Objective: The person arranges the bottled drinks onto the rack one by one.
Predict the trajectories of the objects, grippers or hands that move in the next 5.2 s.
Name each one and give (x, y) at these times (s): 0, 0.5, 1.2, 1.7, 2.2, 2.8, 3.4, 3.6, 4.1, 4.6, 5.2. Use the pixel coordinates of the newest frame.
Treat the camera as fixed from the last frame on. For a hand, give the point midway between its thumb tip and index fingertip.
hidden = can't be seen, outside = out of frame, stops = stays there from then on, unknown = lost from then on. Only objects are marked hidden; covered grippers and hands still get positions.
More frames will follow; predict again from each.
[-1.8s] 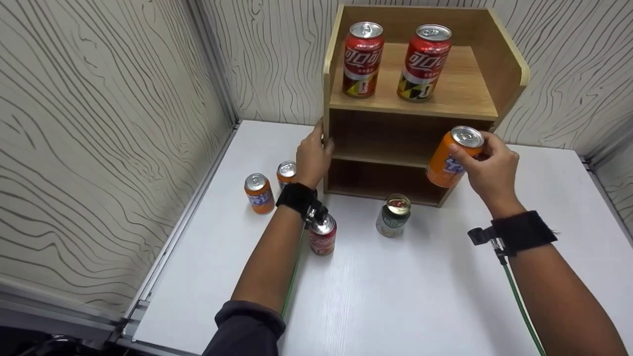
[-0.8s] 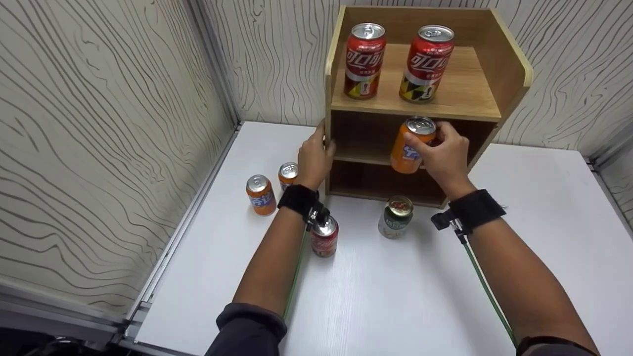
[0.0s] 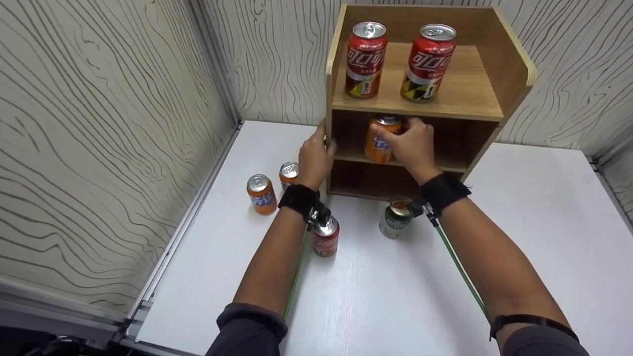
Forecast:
orange Fanta can: (382, 139) (369, 137) (358, 135) (356, 135) stops
right hand: (389, 129) (375, 126) (367, 115) (362, 119) (358, 127) (355, 132) stops

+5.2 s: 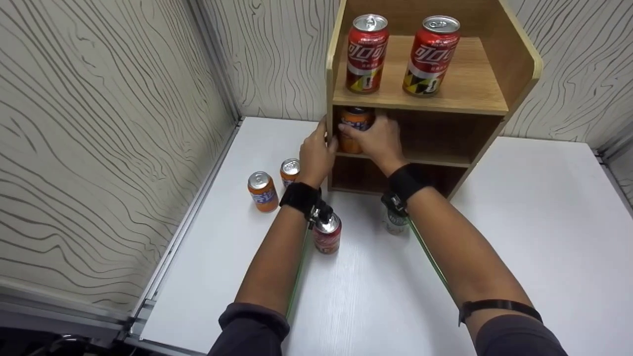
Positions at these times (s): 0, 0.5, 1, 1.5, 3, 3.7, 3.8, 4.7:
right hand: (360, 128) (362, 129) (367, 131) (372, 136) (398, 154) (409, 163) (411, 165) (429, 186)

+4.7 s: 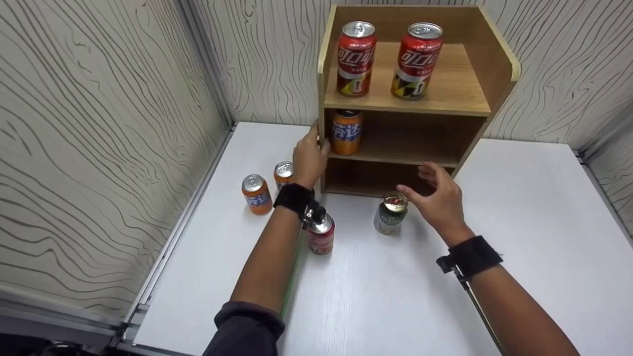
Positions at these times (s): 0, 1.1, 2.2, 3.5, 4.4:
right hand: (418, 185) (431, 200) (422, 224) (404, 216) (399, 218)

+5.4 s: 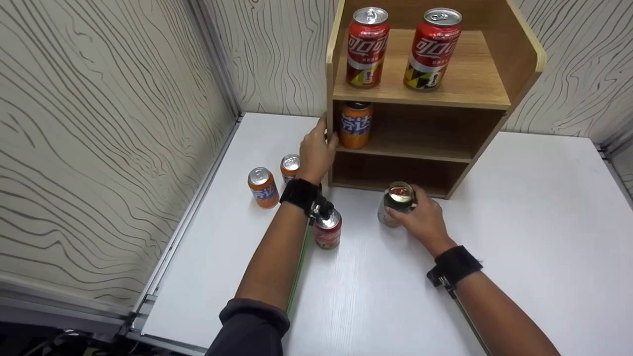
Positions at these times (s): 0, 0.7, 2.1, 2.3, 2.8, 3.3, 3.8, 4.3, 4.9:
green and white can: (396, 204) (385, 188) (366, 175) (365, 173) (360, 170) (356, 170) stops
right hand: (406, 207) (394, 190) (377, 175) (375, 174) (370, 172) (363, 173) (358, 173) (359, 174) (366, 174)

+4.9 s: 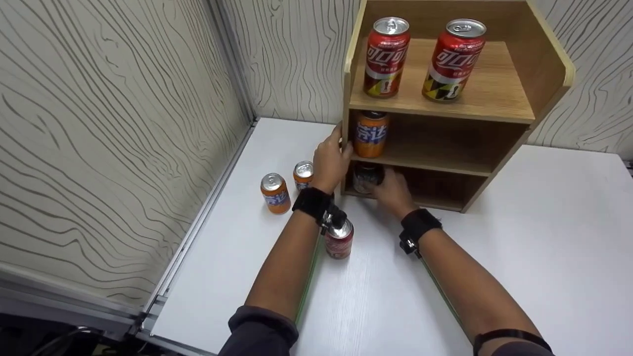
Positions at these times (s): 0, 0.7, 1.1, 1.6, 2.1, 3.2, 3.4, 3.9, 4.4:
right hand: (379, 184) (385, 191) (392, 195) (410, 199) (436, 197) (512, 178) (508, 180) (494, 185) (489, 189)

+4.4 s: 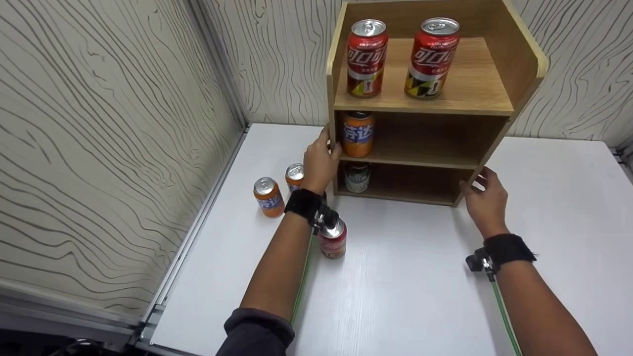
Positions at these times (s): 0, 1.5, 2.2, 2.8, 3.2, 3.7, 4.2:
left hand: (343, 142) (344, 141) (342, 140) (341, 145) (340, 147) (336, 157) (334, 178)

